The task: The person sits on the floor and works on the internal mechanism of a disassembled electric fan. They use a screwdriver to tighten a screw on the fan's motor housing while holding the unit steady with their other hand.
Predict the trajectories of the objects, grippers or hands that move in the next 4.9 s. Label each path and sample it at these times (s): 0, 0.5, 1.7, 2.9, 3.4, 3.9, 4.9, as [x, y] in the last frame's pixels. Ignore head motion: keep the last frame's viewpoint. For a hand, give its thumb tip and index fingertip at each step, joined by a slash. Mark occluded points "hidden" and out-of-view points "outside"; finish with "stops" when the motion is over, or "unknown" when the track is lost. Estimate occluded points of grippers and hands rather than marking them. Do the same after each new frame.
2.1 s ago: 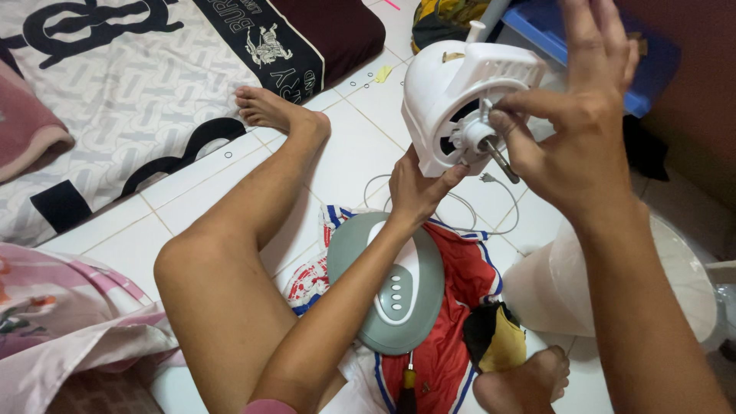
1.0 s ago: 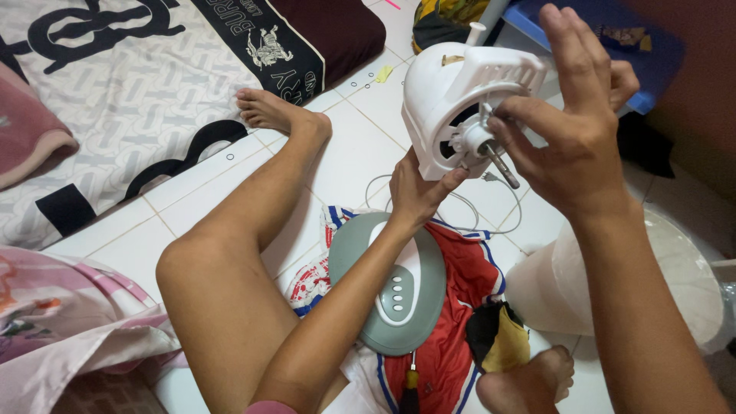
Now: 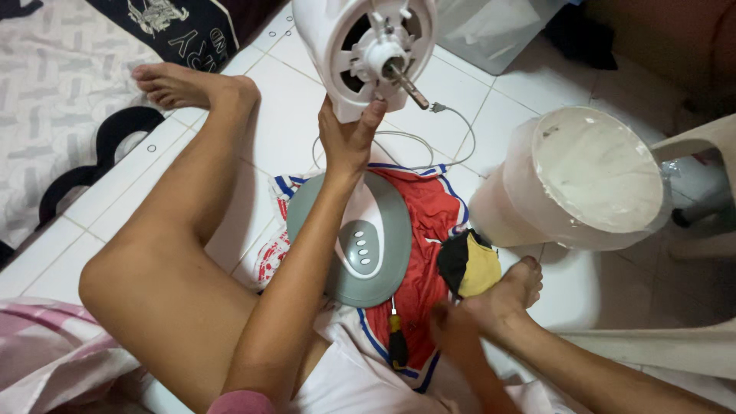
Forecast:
black and yellow screwdriver: [396, 329] [414, 320] [463, 132] [524, 131] [530, 125] [547, 122] [554, 155]
small metal screw: [384, 22] [384, 22] [387, 35] [374, 29] [373, 31] [377, 34] [403, 58]
right hand: [428, 311]/[429, 304] [411, 334]/[416, 321] [466, 198]/[499, 154] [460, 188]/[490, 143] [458, 181]/[490, 141] [467, 184]/[500, 130] [477, 193]/[517, 144]

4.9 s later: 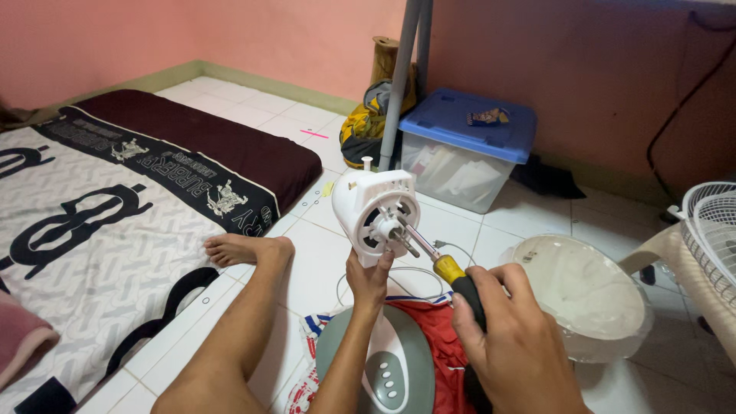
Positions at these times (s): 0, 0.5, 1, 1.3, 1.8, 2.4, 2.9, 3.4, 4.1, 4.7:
black and yellow screwdriver: [450, 270] [441, 269] [440, 268] [440, 267] [439, 264] [451, 242] [446, 234] [447, 249] [446, 257] [440, 254]
small metal screw: [399, 217] [386, 212] [384, 211] [383, 211] stops
right hand: [453, 299]/[470, 266] [447, 299]/[460, 266] [447, 297]/[459, 265] [447, 296]/[460, 264] [441, 303]/[458, 261] [463, 275]/[471, 238] [462, 270]/[462, 230] [472, 296]/[494, 258] [469, 308]/[490, 272] [458, 301]/[498, 255]

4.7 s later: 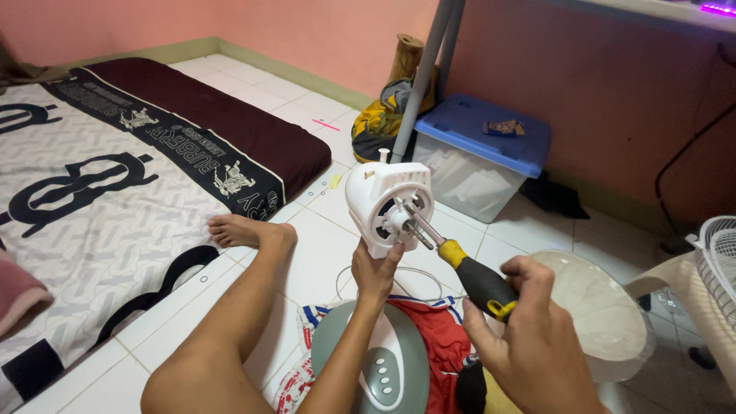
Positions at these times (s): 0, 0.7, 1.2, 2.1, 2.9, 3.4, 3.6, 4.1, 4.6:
black and yellow screwdriver: [454, 255] [453, 269] [458, 264] [452, 252] [480, 235] [475, 233] [476, 229] [471, 219] [472, 234]
small metal screw: [399, 201] [397, 200] [400, 200] [401, 195] [408, 202] [406, 203] [406, 203] [409, 209] [412, 212]
right hand: [468, 304]/[513, 263] [473, 302]/[486, 293] [475, 299]/[499, 302] [477, 284]/[488, 300] [509, 269]/[528, 233] [504, 268]/[522, 232] [511, 266]/[523, 225] [521, 264]/[504, 213] [494, 270]/[527, 249]

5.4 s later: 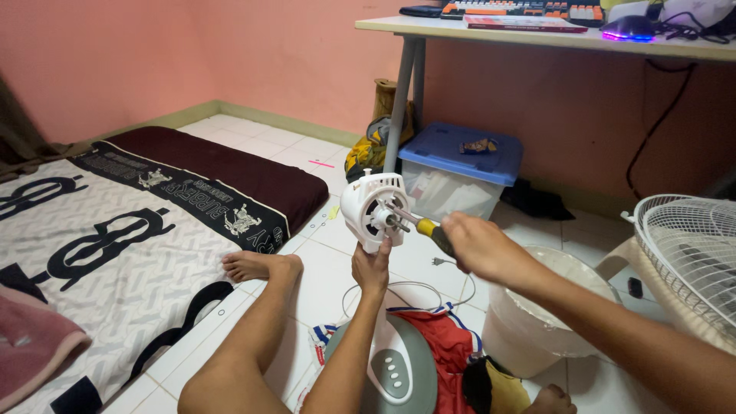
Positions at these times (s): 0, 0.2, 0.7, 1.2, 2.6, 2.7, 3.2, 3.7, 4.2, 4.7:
right hand: [448, 218]/[450, 240] [437, 223]/[447, 238] [442, 239]/[450, 230] [443, 227]/[447, 231] [439, 234]/[453, 221] [434, 231]/[454, 228] [438, 231]/[447, 214] [435, 248]/[435, 223] [431, 248]/[442, 219] [427, 237]/[440, 224]

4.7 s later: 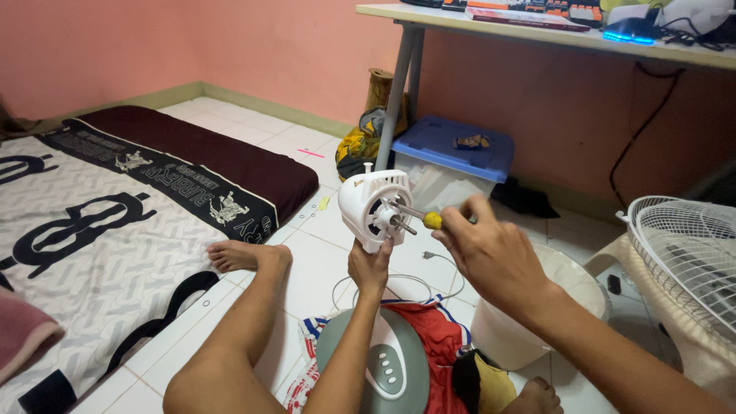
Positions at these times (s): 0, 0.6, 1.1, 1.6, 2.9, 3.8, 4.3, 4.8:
right hand: [435, 237]/[449, 224] [449, 237]/[464, 207] [442, 252]/[466, 235] [440, 249]/[476, 219] [431, 244]/[466, 241] [434, 247]/[452, 230] [460, 228]/[466, 240] [485, 237]/[454, 220]

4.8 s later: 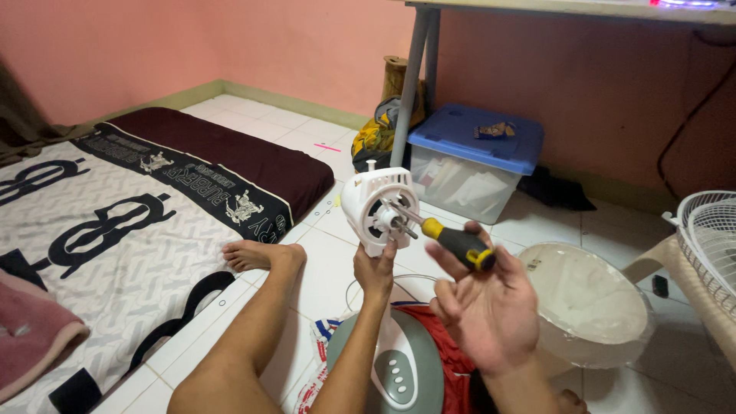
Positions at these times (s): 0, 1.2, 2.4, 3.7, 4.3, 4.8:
black and yellow screwdriver: [437, 231] [427, 230] [431, 226] [431, 256] outside outside
right hand: [503, 245]/[467, 225] [453, 269]/[466, 236] [466, 250]/[458, 223] [472, 272]/[463, 322] outside outside

